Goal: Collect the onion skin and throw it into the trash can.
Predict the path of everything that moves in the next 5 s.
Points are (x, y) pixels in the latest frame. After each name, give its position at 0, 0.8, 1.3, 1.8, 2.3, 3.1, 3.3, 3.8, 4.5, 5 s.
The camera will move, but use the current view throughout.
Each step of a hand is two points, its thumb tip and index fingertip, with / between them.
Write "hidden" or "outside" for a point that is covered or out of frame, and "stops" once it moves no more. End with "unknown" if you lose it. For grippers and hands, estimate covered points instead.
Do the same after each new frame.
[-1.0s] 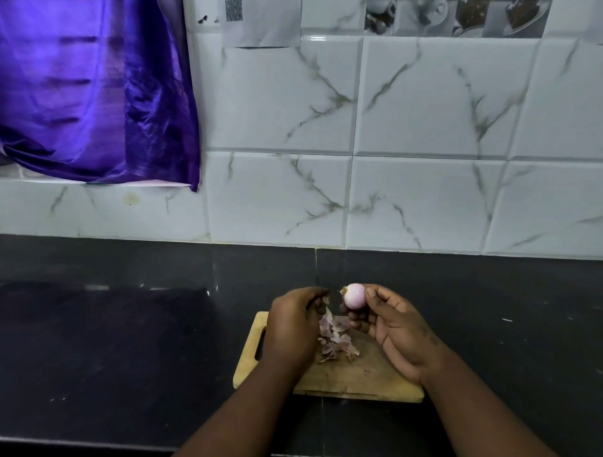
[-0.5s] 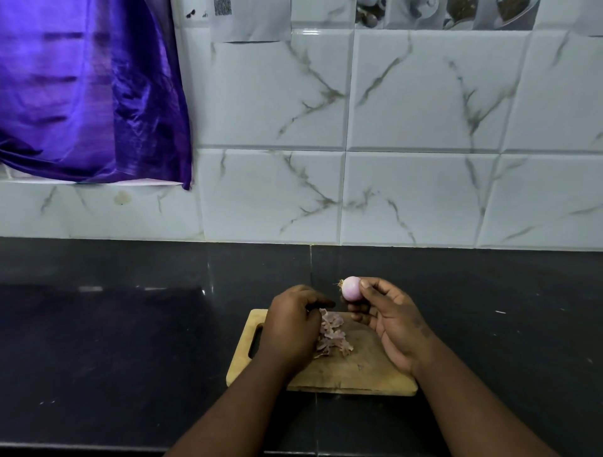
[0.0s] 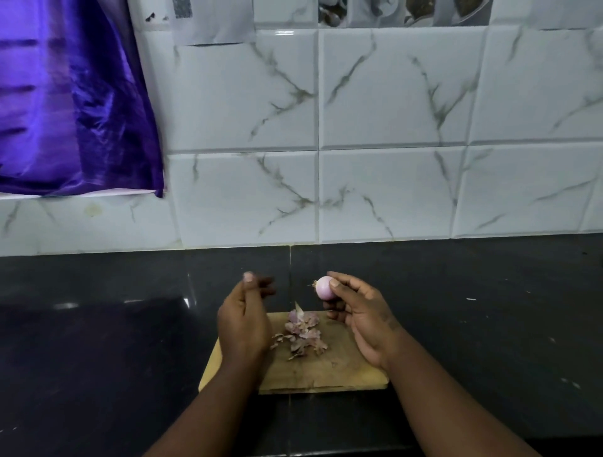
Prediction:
small peeled pink onion: (326, 287) (340, 287) (325, 295) (310, 304) (210, 323) hidden outside outside (317, 305) (308, 326)
pile of onion skins: (301, 334) (329, 339) (314, 321) (287, 328) (163, 374) hidden outside outside stops
left hand: (243, 273)/(270, 279) (333, 334)/(334, 319) (315, 320)/(323, 319) (280, 310)/(292, 302) (148, 344)/(164, 328) unknown
right hand: (332, 284)/(325, 276) (348, 283)/(335, 281) (330, 289)/(320, 292) (303, 304)/(290, 303) (209, 318)/(186, 317) unknown

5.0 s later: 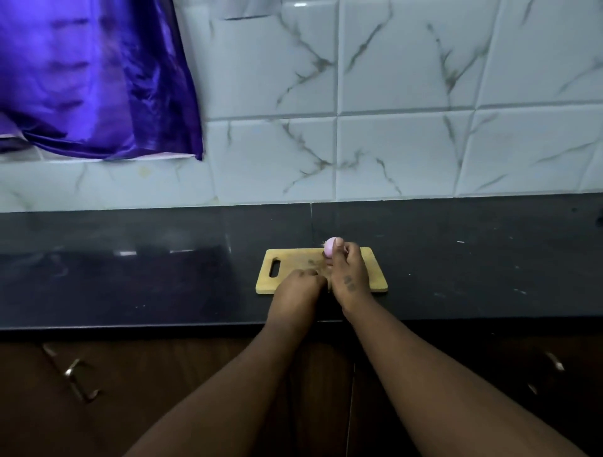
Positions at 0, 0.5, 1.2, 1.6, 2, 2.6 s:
small peeled pink onion: (332, 247) (103, 395) outside (178, 420) (483, 412) (437, 313)
left hand: (318, 293)/(325, 291) outside/(77, 449) outside outside/(135, 448) (461, 410)/(458, 399) (424, 317)/(424, 319)
right hand: (335, 235)/(328, 250) (116, 387)/(90, 397) outside (187, 411)/(163, 424) (497, 409)/(460, 405) (429, 311)/(437, 306)

